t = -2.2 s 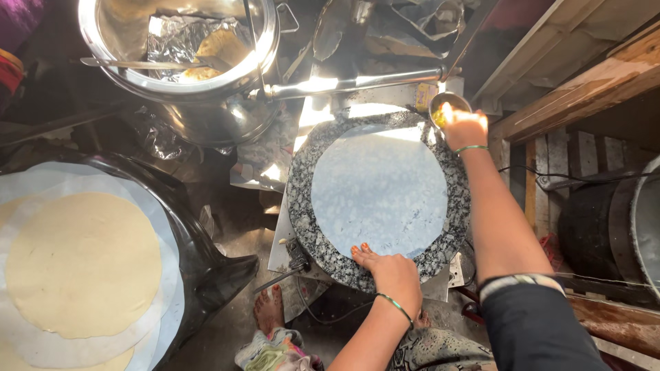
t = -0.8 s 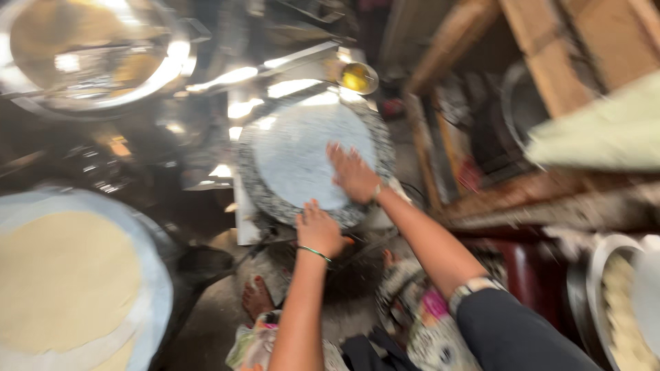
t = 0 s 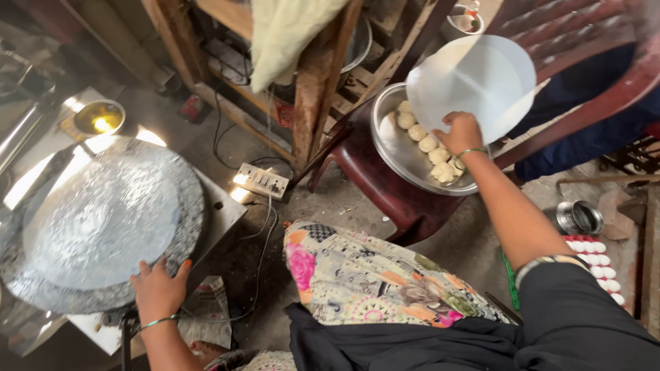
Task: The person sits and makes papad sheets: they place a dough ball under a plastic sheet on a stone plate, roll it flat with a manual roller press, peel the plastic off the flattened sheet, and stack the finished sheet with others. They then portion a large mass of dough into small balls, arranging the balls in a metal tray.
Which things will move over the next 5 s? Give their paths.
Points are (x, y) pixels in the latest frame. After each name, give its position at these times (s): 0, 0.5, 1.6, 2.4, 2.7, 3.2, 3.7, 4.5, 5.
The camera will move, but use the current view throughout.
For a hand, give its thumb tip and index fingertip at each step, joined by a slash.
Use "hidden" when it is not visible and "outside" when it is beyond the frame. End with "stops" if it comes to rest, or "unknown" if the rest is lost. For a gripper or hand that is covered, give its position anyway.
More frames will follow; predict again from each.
round translucent plastic sheet: (471, 91) (473, 89) (130, 186) (155, 226) (79, 232) (66, 246) (48, 268) (32, 273) (35, 272)
piece of dough: hidden hidden hidden hidden hidden (405, 107) (390, 107) (229, 171) (101, 223)
round speckled stone plate: (103, 227) (105, 223) (134, 210) stops
left hand: (192, 259)/(162, 254) (185, 259)/(162, 255) (211, 247)/(146, 236) (135, 286)/(134, 274) (96, 287)/(90, 272) (86, 291)/(84, 282) (83, 303)/(86, 300) (69, 307)/(65, 303) (74, 307)/(73, 301)
right hand: (432, 130)/(443, 120) (417, 122)/(430, 112) (156, 184)/(150, 186) (139, 289)/(106, 231) (181, 246)/(209, 239) (401, 122)/(401, 109) (396, 91)/(389, 92) (100, 225)/(81, 209) (91, 254)/(67, 208)

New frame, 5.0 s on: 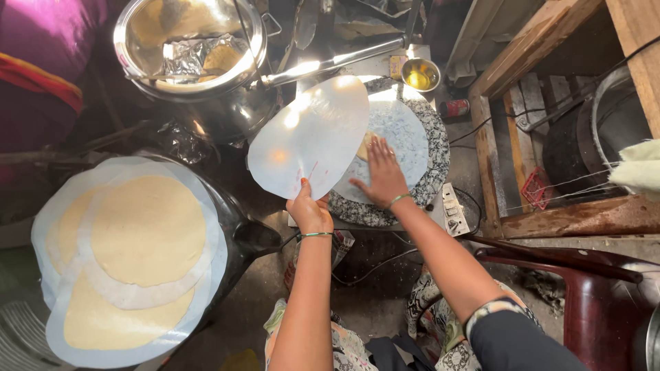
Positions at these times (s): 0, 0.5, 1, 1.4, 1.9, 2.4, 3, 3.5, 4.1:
round translucent plastic sheet: (309, 138) (318, 138) (320, 137) (316, 138) (315, 135) (296, 113) (370, 144) (376, 142) (370, 141)
left hand: (303, 179)/(303, 173) (310, 177)/(308, 168) (309, 174)/(307, 168) (307, 176)/(305, 169) (309, 175)/(305, 166) (307, 168)/(300, 156) (362, 191)/(374, 157) (411, 182)/(379, 149) (408, 158)/(379, 117)
right hand: (346, 162)/(366, 122) (354, 144)/(357, 110) (351, 144)/(349, 128) (370, 143)/(373, 131) (345, 147)/(342, 131) (372, 145)/(371, 113) (465, 197)/(427, 201) (456, 166)/(425, 173) (452, 163)/(420, 173)

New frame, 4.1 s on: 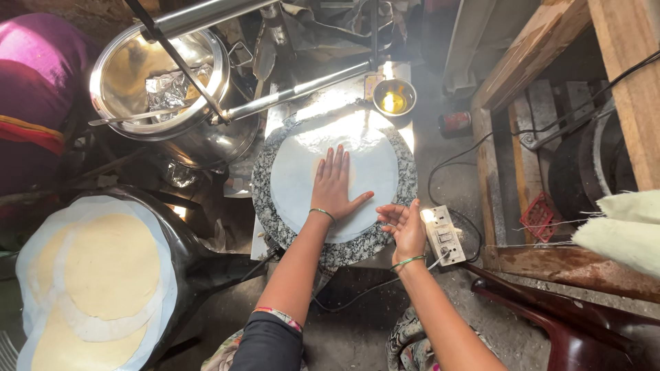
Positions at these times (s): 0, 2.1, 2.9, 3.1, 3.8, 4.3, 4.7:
piece of dough: (328, 170) (333, 183) stops
steel roller press frame: (222, 10) (322, 145) (317, 191) (315, 190) (322, 193) (319, 191) (317, 191)
wooden stick: (541, 299) hidden (510, 299) (514, 298) (483, 275) (481, 276) (474, 274)
left hand: (374, 192)/(344, 149) (179, 186)/(161, 180) (352, 344)/(342, 326) (356, 347)/(344, 328) (356, 341)/(343, 324) (361, 343)/(347, 328) (367, 339)/(350, 324)
right hand: (419, 200)/(386, 209) (501, 206)/(480, 209) (531, 282)/(569, 274) (526, 285)/(549, 275) (523, 292)/(526, 285) (514, 294)/(516, 282) (512, 295)/(517, 296)

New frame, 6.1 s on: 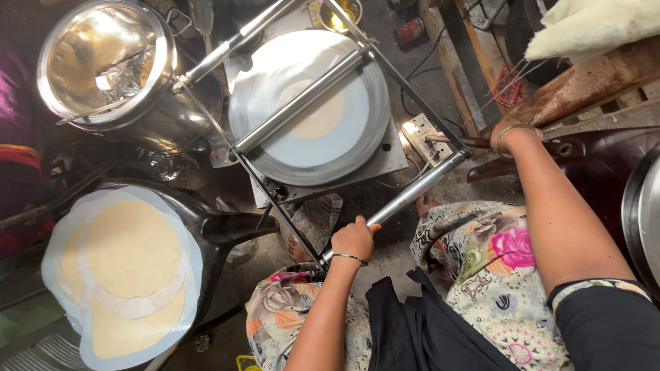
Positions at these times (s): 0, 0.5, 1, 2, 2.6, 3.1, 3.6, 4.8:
round translucent plastic sheet: (309, 103) (309, 103) (309, 103) (309, 103) (309, 103) (309, 103) (309, 103) (312, 118)
wooden stick: (469, 141) (480, 141) (477, 142) (498, 155) (498, 157) (498, 156) (491, 156) (518, 154)
right hand: (488, 145)/(491, 146) (508, 147)/(505, 149) (507, 146)/(506, 150) (528, 144)/(533, 128) (529, 137)/(535, 129) (522, 134)/(526, 131) (494, 140)/(496, 129) (359, 125)/(378, 111)

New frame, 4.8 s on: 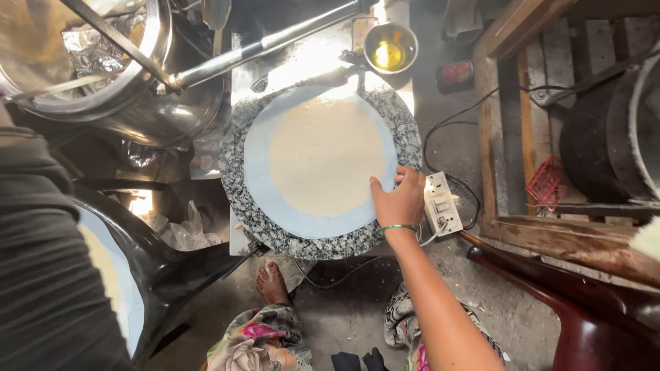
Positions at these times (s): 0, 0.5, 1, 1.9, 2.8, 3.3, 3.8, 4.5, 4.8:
round translucent plastic sheet: (318, 165) (318, 165) (318, 165) (327, 145) (340, 139) (351, 109) (312, 111) (82, 303) (82, 303)
round translucent plastic sheet: (322, 160) (320, 155) (313, 153) (205, 223) (228, 205) (276, 190) (328, 180) (322, 161) (326, 150)
piece of dough: (326, 157) (326, 157) (326, 157) (331, 142) (339, 134) (354, 112) (321, 117) (82, 304) (82, 304)
right hand: (373, 181)/(399, 170) (380, 173)/(389, 171) (339, 196)/(340, 192) (343, 180)/(347, 180) (316, 213)/(311, 178) (378, 152)/(374, 146) (338, 144)/(328, 141) (307, 236)/(306, 218) (407, 160)/(404, 166)

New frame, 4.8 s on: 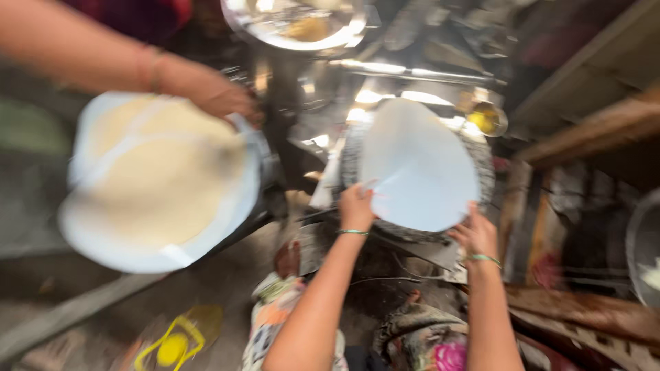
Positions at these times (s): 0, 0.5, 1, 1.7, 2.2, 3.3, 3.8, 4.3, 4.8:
round translucent plastic sheet: (418, 168) (413, 175) (410, 176) (412, 174) (414, 177) (404, 161) (410, 164) stops
round speckled stone plate: (416, 170) (416, 170) (416, 170) (416, 170) (416, 170) (403, 165) (420, 174) (425, 190) (425, 190)
left hand: (371, 189)/(373, 182) (371, 199)/(355, 190) (405, 227)/(389, 190) (407, 233)/(388, 199) (416, 229)/(392, 202) (371, 225)/(348, 201) (375, 226)/(364, 209) (374, 282)/(374, 271) outside
right hand: (469, 204)/(460, 210) (448, 207)/(445, 206) (439, 222)/(445, 226) (466, 123)/(481, 117) (481, 129)/(472, 139) (416, 197)/(439, 169) outside outside outside

